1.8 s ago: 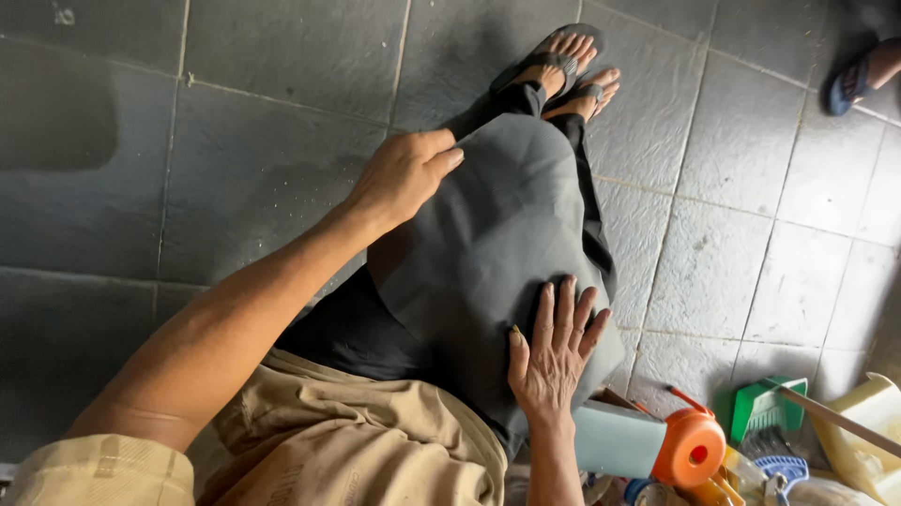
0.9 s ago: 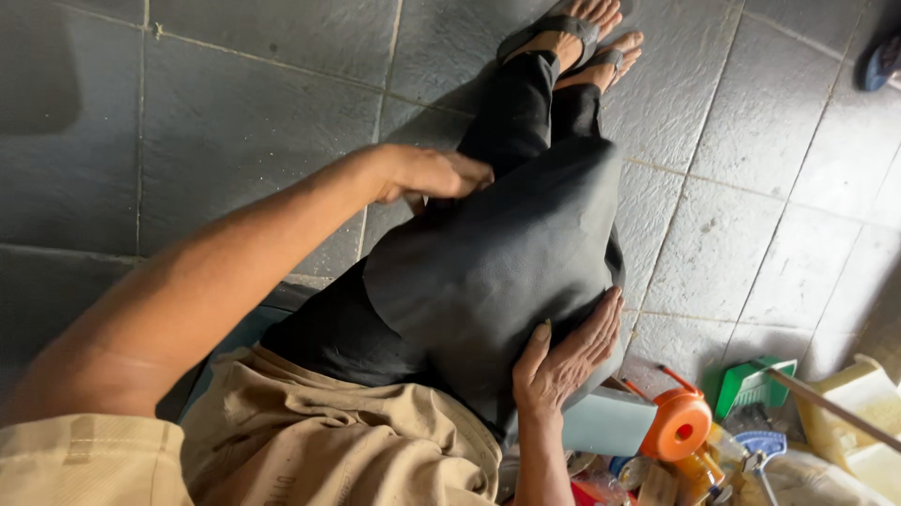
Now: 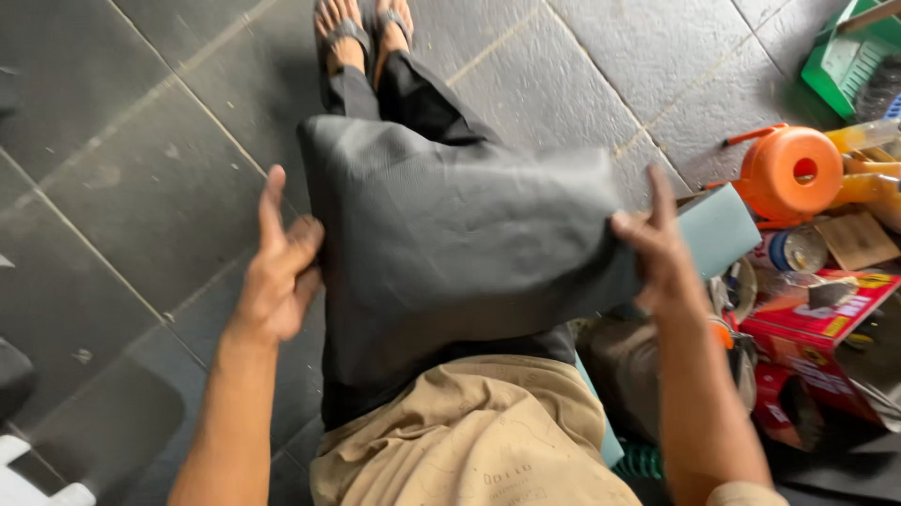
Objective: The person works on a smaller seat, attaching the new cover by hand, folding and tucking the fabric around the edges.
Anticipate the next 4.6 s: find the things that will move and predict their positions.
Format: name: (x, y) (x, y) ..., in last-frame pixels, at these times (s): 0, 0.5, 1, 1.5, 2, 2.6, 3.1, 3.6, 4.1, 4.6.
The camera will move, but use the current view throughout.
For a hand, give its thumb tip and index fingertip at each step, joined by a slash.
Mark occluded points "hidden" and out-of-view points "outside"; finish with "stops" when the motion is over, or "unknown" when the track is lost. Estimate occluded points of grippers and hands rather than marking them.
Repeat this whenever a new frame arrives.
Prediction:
small seat with black vinyl cover: (458, 246) (454, 289) (439, 241) (407, 197) (404, 195) (405, 189) (396, 175) (418, 233) (403, 238) (417, 244)
left hand: (323, 241)/(274, 183) (235, 366)/(230, 306) (351, 77)/(351, 41) (391, 104)/(382, 12) (396, 88)/(382, 95) (379, 60)/(370, 82) (398, 46)/(369, 65) (421, 133)/(382, 127) (406, 135)/(407, 137) (276, 170)/(336, 174)
right hand: (619, 231)/(656, 180) (457, 141)/(379, 42) (447, 57)/outside (452, 76)/outside (454, 75)/(432, 28) (429, 56)/(434, 67) (430, 29)/(445, 44) (404, 54)/(390, 2) (378, 91)/(349, 60) (498, 48)/outside

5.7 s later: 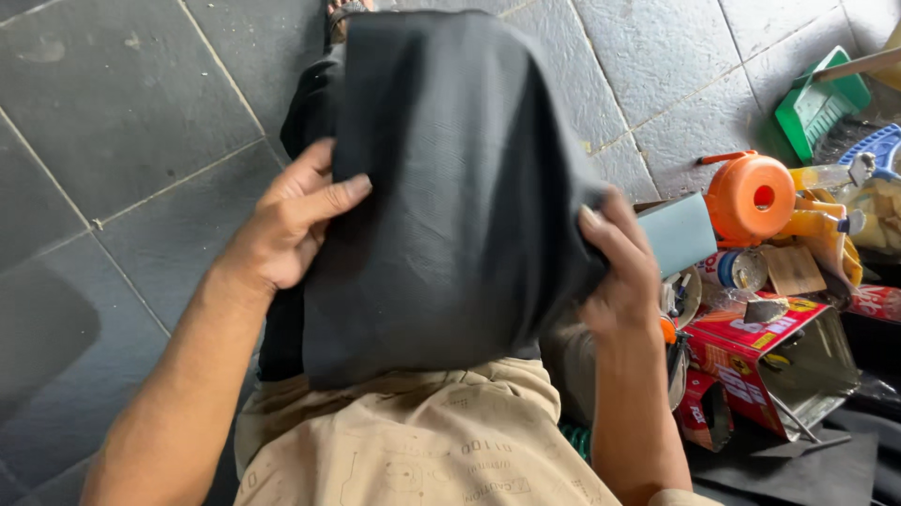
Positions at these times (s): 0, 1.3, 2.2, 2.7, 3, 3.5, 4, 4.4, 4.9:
small seat with black vinyl cover: (443, 204) (491, 208) (508, 269) (495, 279) (499, 275) (478, 283) (474, 281) (473, 280) (461, 294)
left hand: (372, 189)/(371, 152) (455, 145)/(467, 170) (553, 269)/(532, 260) (523, 275)/(481, 298) (517, 266)/(487, 290) (500, 265)/(478, 292) (494, 272)/(481, 288) (478, 277)/(467, 308) (471, 295)/(467, 312)
right hand: (595, 230)/(577, 218) (520, 233)/(538, 200) (561, 250)/(568, 245) (552, 237)/(565, 238) (605, 224)/(598, 193) (553, 308)/(558, 242) (545, 298)/(527, 239) (521, 287)/(487, 243) (504, 305)/(472, 257)

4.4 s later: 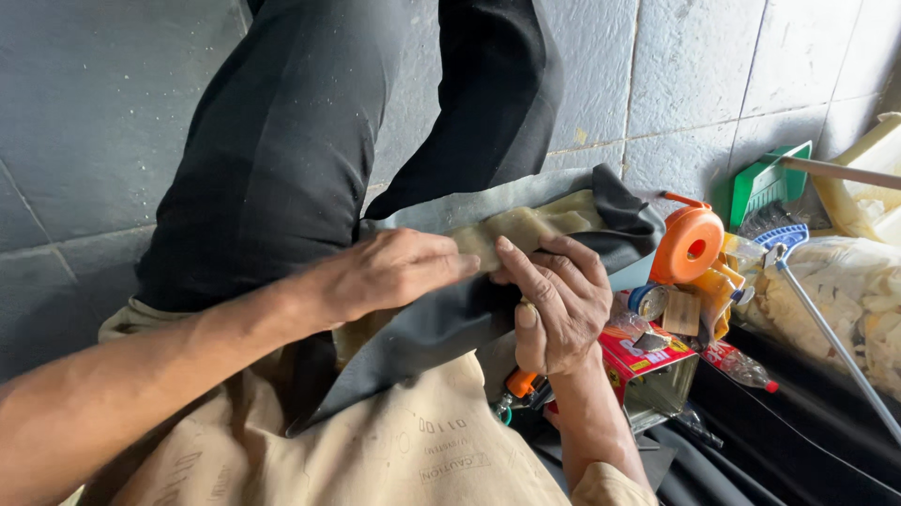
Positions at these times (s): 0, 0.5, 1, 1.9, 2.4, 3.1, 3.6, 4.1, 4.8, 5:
small seat with black vinyl cover: (467, 281) (449, 292) (497, 232) (408, 232) (390, 262) (356, 246) (360, 267) (362, 230) (370, 222) (375, 210)
left hand: (471, 275)/(443, 302) (452, 289)/(439, 303) (514, 321)/(509, 211) (392, 355)/(402, 333) (392, 250)/(368, 212) (315, 245)/(315, 285) (375, 292)/(328, 298) (352, 296)/(346, 278) (354, 246)/(373, 241) (370, 247)/(360, 226)
right hand: (529, 323)/(502, 249) (509, 343)/(487, 267) (672, 329)/(711, 297) (400, 337)/(430, 273) (459, 292)/(485, 175) (490, 311)/(464, 282) (427, 298)/(429, 295) (403, 279)/(418, 277) (426, 268)/(421, 253) (647, 284)/(632, 262)

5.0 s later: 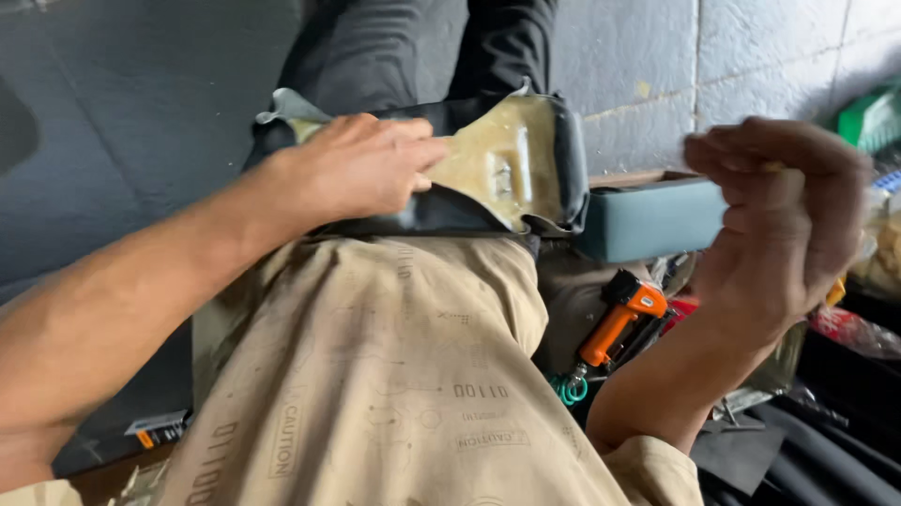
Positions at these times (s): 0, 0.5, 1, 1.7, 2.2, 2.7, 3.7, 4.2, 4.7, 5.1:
small seat with black vinyl cover: (434, 166) (421, 202) (404, 187) (417, 176) (433, 156) (428, 161) (426, 143) (422, 133) (416, 145) (409, 144)
left hand: (432, 201)/(421, 184) (465, 231)/(472, 234) (463, 201)/(476, 192) (469, 299)/(482, 302) (494, 267)/(500, 274) (492, 275)/(516, 284) (493, 232)/(505, 276) (508, 171)/(531, 152) (502, 189)/(537, 167) (471, 242)/(490, 264)
right hand: (732, 179)/(712, 159) (597, 245)/(549, 226) (585, 229)/(551, 222) (540, 264)/(486, 241) (557, 257)/(514, 259) (554, 254)/(517, 263) (568, 259)/(542, 201) (572, 254)/(552, 195) (639, 230)/(579, 172) (578, 266)/(527, 219)

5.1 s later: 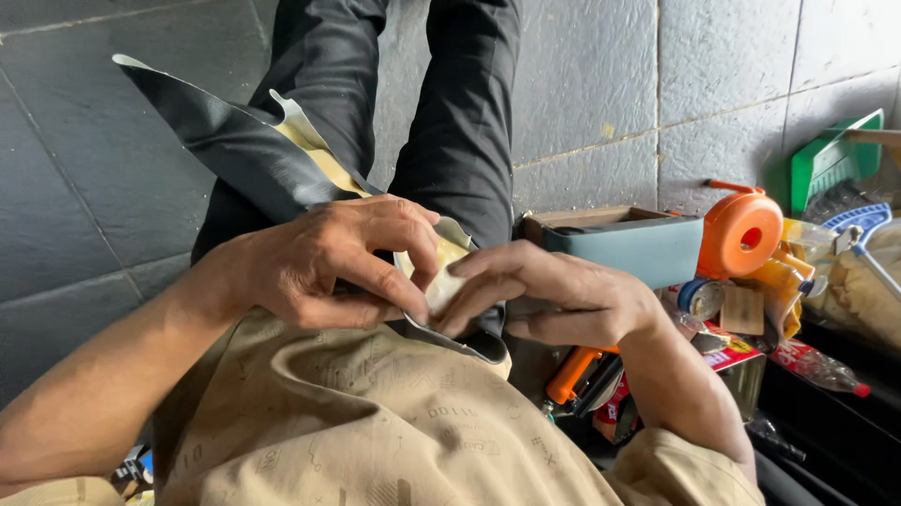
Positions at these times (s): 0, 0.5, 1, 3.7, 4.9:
small seat with black vinyl cover: (345, 211) (384, 189) (426, 214) hidden (424, 274)
left hand: (406, 310)/(424, 333) (444, 297)/(458, 267) (491, 277)/(492, 269) outside (574, 300)/(580, 262)
right hand: (515, 331)/(462, 287) (535, 285)/(485, 312) (608, 281)/(615, 250) (540, 211)/(541, 180) (611, 289)/(594, 276)

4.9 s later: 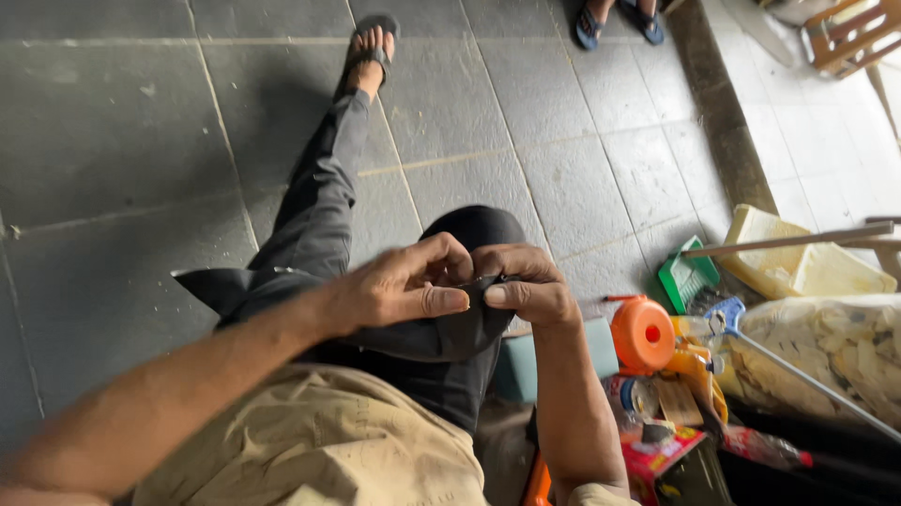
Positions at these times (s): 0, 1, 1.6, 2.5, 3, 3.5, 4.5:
small seat with black vinyl cover: (380, 312) (353, 325) (379, 321) (363, 323) (363, 325) (367, 322) (376, 304)
left hand: (466, 303)/(470, 291) (462, 369)/(470, 376) (465, 280)/(444, 300) (457, 293)/(439, 311) (457, 341)/(477, 327) (450, 332)/(453, 344) (449, 297)/(461, 289)
right hand: (491, 304)/(484, 306) (530, 405)/(462, 363) (487, 282)/(479, 284) (504, 379)/(467, 318) (537, 343)/(543, 280) (471, 338)/(468, 325) (465, 283)/(458, 280)

